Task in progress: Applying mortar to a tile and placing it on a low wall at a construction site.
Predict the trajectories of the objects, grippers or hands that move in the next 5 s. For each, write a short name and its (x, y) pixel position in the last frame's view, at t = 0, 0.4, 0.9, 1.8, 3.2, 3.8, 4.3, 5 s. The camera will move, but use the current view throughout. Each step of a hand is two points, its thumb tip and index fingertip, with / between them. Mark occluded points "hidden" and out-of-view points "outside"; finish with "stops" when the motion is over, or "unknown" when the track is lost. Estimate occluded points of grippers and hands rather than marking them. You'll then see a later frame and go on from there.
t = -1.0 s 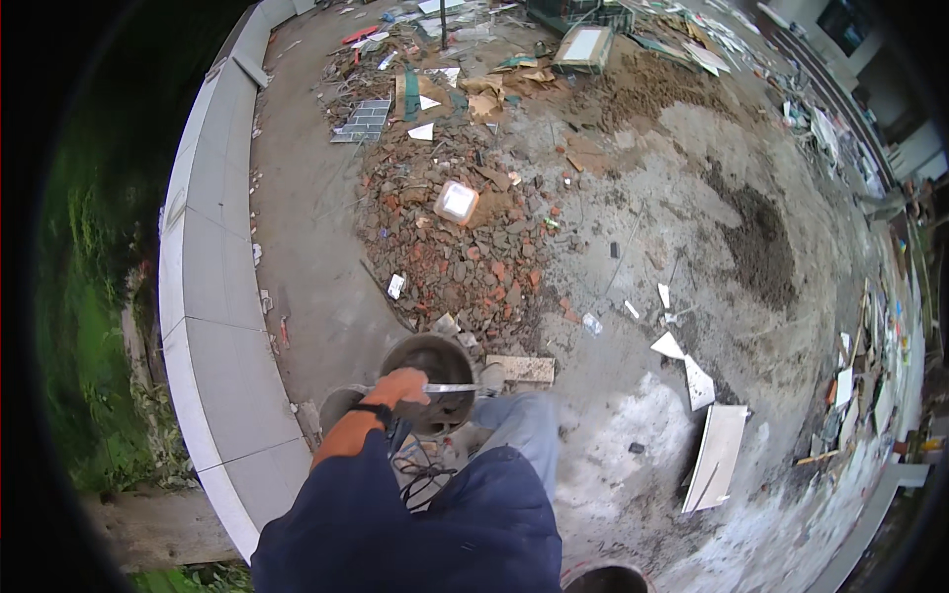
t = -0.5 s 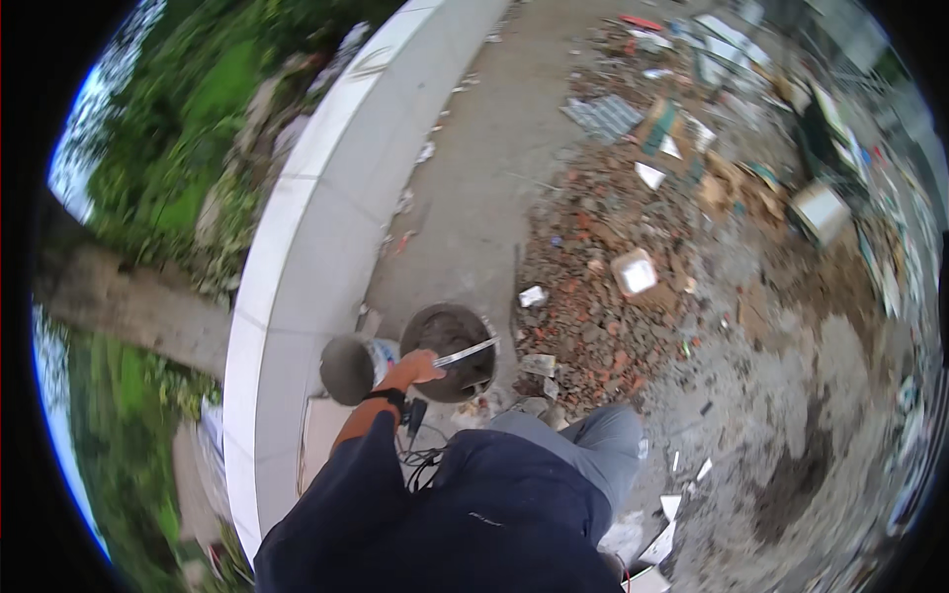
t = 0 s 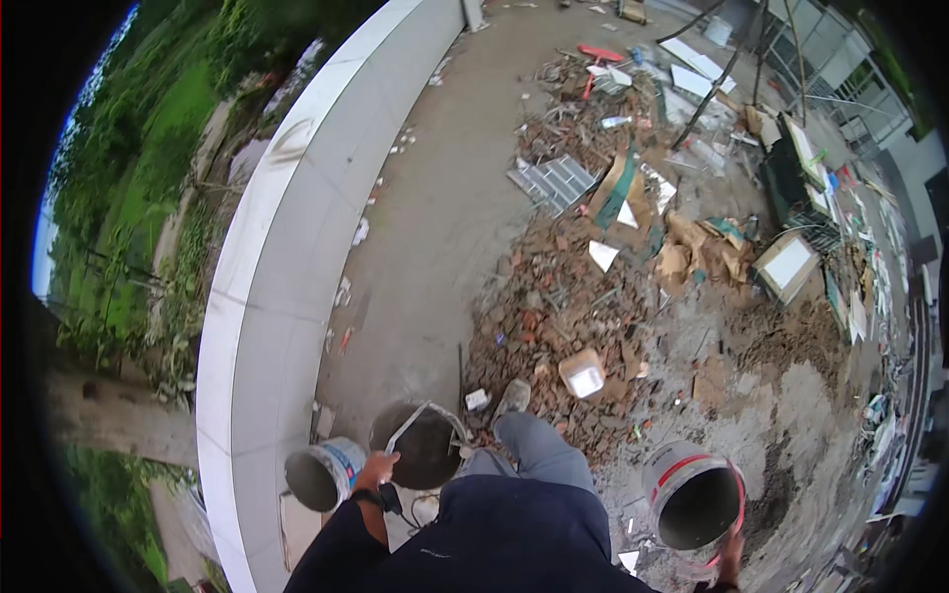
mortar-stained bucket with metal handle: (417, 445) (410, 391) (399, 249) (451, 105) hidden hidden outside outside
white bucket with red handle: (694, 498) (725, 344) (647, 215) (661, 117) (616, 31) (633, 30) (640, 29) (642, 29)
left hand: (407, 447)/(398, 458) (378, 388)/(375, 400) (410, 227)/(404, 233) (437, 88)/(436, 91) outside outside outside outside
right hand: (737, 527)/(733, 534) (784, 303)/(780, 329) (687, 151)/(692, 165) (662, 63)/(669, 78) outside/(628, 7) (644, 4)/(639, 9) outside/(634, 5) outside

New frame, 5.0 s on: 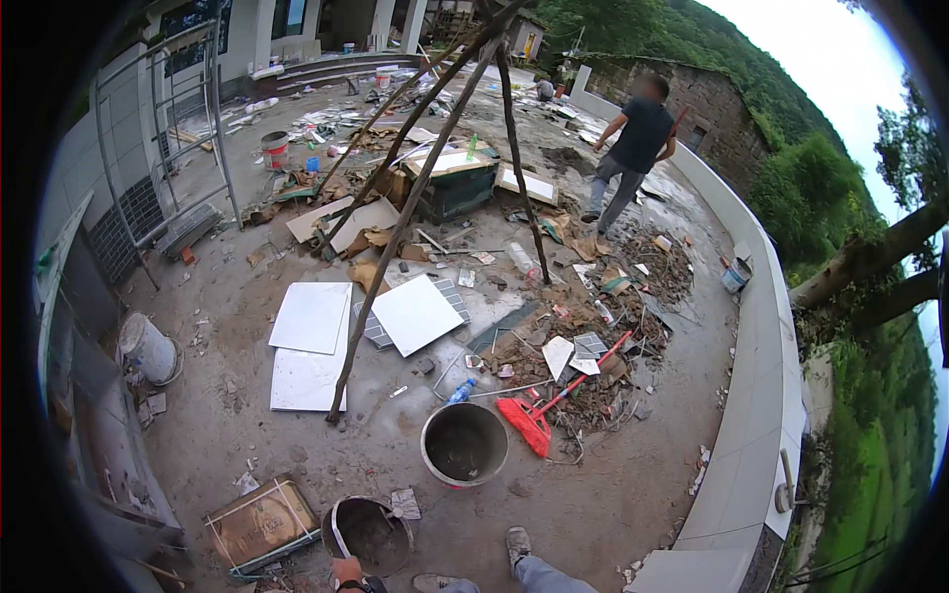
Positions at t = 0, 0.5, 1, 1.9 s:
left hand: (343, 559)/(338, 559) (373, 577)/(368, 572) (438, 510)/(434, 509) (529, 537)/(522, 543)
right hand: outside/(626, 590) (632, 546)/(629, 545) outside outside

